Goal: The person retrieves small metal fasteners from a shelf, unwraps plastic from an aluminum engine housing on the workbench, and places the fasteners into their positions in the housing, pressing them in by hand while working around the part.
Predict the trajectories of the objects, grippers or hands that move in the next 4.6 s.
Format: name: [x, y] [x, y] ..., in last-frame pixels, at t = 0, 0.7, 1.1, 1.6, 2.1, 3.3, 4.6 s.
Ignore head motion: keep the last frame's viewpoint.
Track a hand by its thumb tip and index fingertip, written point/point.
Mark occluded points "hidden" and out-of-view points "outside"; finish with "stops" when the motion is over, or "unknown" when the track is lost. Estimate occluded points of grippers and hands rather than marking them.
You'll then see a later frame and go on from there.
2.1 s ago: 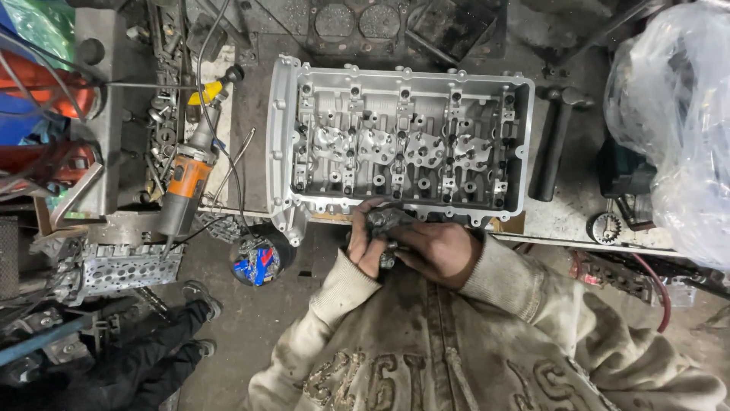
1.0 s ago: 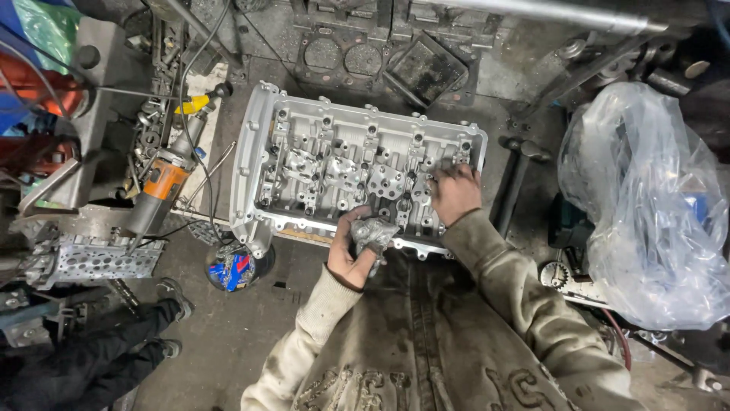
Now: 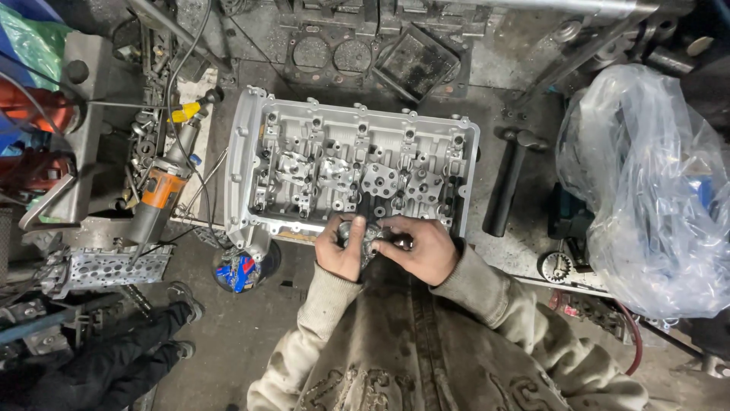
small clear plastic bag: [360, 236] [383, 260] [401, 285] [401, 303] [387, 266] [385, 263] [410, 268]
bunch of small metal fasteners: [363, 241] [383, 263] [401, 287] [401, 304] [387, 269] [393, 271] [413, 273]
left hand: [361, 220]/[358, 222] [392, 280]/[388, 231] [386, 289]/[391, 265] [377, 299]/[401, 295] [402, 270]/[384, 251] [356, 250]/[357, 239] [391, 265]/[380, 263]
right hand: [374, 250]/[379, 229] [392, 264]/[394, 250] [406, 289]/[413, 269] [440, 312]/[426, 293] [413, 277]/[397, 261] [420, 275]/[394, 252] [406, 246]/[392, 238]

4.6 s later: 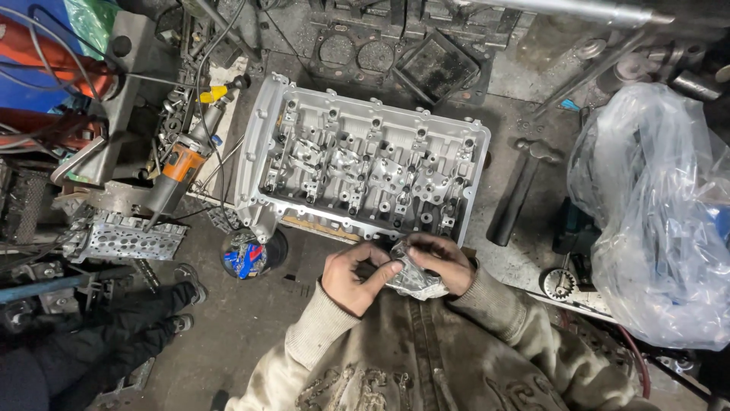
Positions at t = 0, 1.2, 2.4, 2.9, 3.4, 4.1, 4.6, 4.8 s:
small clear plastic bag: [415, 274] [444, 275] [402, 269] [387, 277] [389, 279] [469, 276] [481, 271] [482, 274]
bunch of small metal fasteners: [417, 280] [438, 279] [409, 286] [397, 281] [400, 282] [493, 268] [504, 272] [497, 275]
left hand: [396, 267]/[386, 264] [422, 289]/[414, 271] [395, 279]/[392, 242] [389, 284]/[377, 259] [384, 296]/[374, 255] [466, 277]/[480, 243] [487, 272]/[495, 252] [474, 268]/[493, 252]
right hand: [415, 253]/[403, 244] [429, 245]/[407, 246] [417, 274]/[403, 268] [407, 262]/[394, 259] [397, 253]/[388, 253] [485, 247]/[471, 248] [496, 254]/[480, 247] [498, 261]/[487, 250]

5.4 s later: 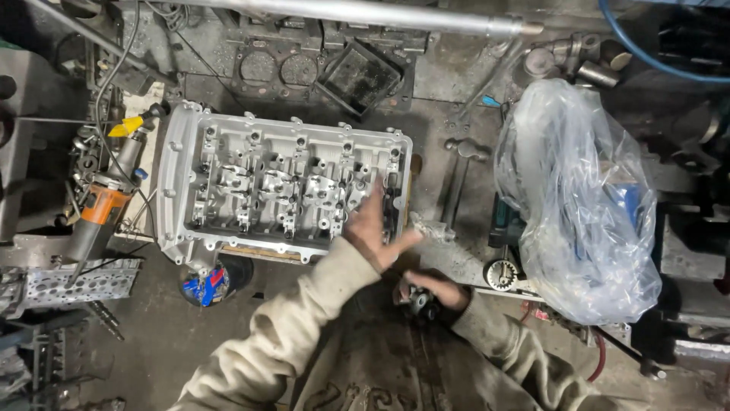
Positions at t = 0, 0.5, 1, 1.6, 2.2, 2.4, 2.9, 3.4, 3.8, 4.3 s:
small clear plastic bag: [431, 228] [431, 254] [431, 254] [431, 254] [431, 254] [431, 254] [431, 254] hidden hidden hidden
bunch of small metal fasteners: [420, 300] [421, 290] [415, 289] [414, 278] [405, 285] [355, 282] [298, 288] [288, 280] [289, 269] [279, 259]
left hand: [430, 248]/[384, 176] [372, 240]/[369, 231] [384, 216]/[392, 213] [378, 224]/[389, 206] [389, 242]/[377, 221] [340, 255]/[365, 265] [309, 264]/[324, 264] [302, 266]/[314, 266] [299, 280]/[310, 271] [295, 268]/[297, 263]
right hand: [412, 273]/[405, 290] [418, 262]/[406, 280] [412, 258]/[400, 275] [417, 251]/[398, 267] [407, 258]/[393, 267] [363, 262]/[342, 268] [307, 300]/[294, 269] [300, 291]/[294, 266] [333, 289]/[332, 272] [310, 220]/[311, 211]

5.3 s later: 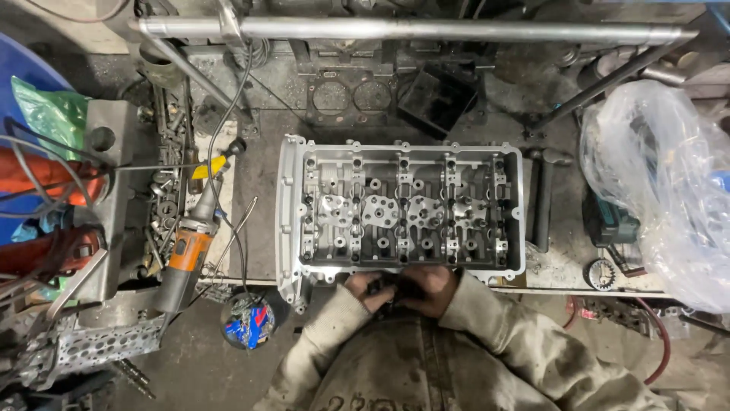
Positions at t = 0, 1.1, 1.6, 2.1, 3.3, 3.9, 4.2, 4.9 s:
bunch of small metal fasteners: [382, 287] [385, 289] [380, 289] [381, 290] [386, 296] [388, 292] [362, 295] [368, 296]
left hand: [392, 287]/[393, 277] [402, 297]/[403, 289] [401, 290]/[397, 287] [398, 280]/[401, 281] [401, 310]/[403, 289] [404, 307]/[400, 285] [379, 290]/[379, 288] [376, 289]/[376, 281]
right hand: [407, 300]/[401, 272] [425, 195]/[428, 187] [414, 197]/[419, 194] [422, 217]/[415, 203] [389, 239]/[382, 226] [395, 236]/[389, 229] [395, 243]/[388, 229] [390, 302]/[384, 288]

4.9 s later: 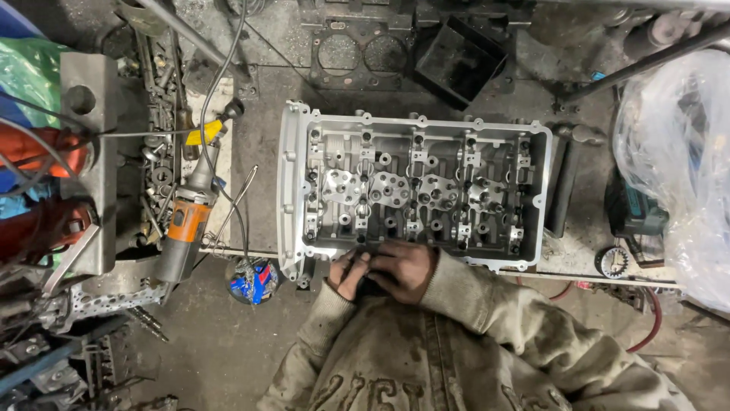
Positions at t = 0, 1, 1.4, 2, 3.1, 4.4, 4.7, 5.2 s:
bunch of small metal fasteners: [356, 271] [361, 271] [368, 269] [362, 270] [360, 262] [367, 259] stops
small round metal fastener: [379, 256] [371, 180] [377, 192] stops
small round metal fastener: hidden hidden [385, 263] [414, 224] [393, 189] [403, 209] stops
left hand: [364, 265]/[365, 256] [375, 270]/[379, 259] [377, 256]/[378, 263] [372, 252]/[382, 261] [366, 246]/[373, 253] [379, 245]/[385, 254] [377, 244]/[386, 253] [378, 247]/[389, 246]
right hand: [378, 283]/[374, 269] [397, 190]/[379, 178] [388, 267]/[383, 250] [396, 221]/[393, 207] [390, 193]/[388, 177] [441, 203]/[435, 188] [445, 201]/[439, 182] [433, 203]/[431, 187]

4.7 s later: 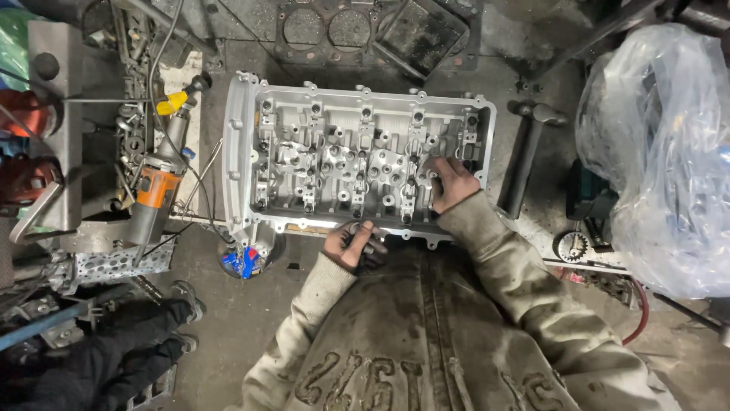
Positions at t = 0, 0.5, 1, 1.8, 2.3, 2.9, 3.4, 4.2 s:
bunch of small metal fasteners: [358, 240] [360, 242] [371, 239] [370, 247] [339, 256] hidden hidden hidden
small round metal fastener: [431, 167] [427, 166] [447, 168] stops
left hand: [368, 226]/[377, 236] [369, 229]/[381, 229] [379, 227]/[383, 240] [382, 232]/[391, 242] [337, 251]/[349, 253] [370, 248]/[361, 234] [398, 241]/[401, 227] [412, 251]/[404, 239]
right hand: [437, 182]/[430, 163] [425, 187]/[424, 170] [394, 242]/[392, 216] [404, 246]/[402, 230] [459, 277]/[449, 251] [444, 267]/[438, 242] [435, 259]/[431, 225] [420, 255]/[417, 240]

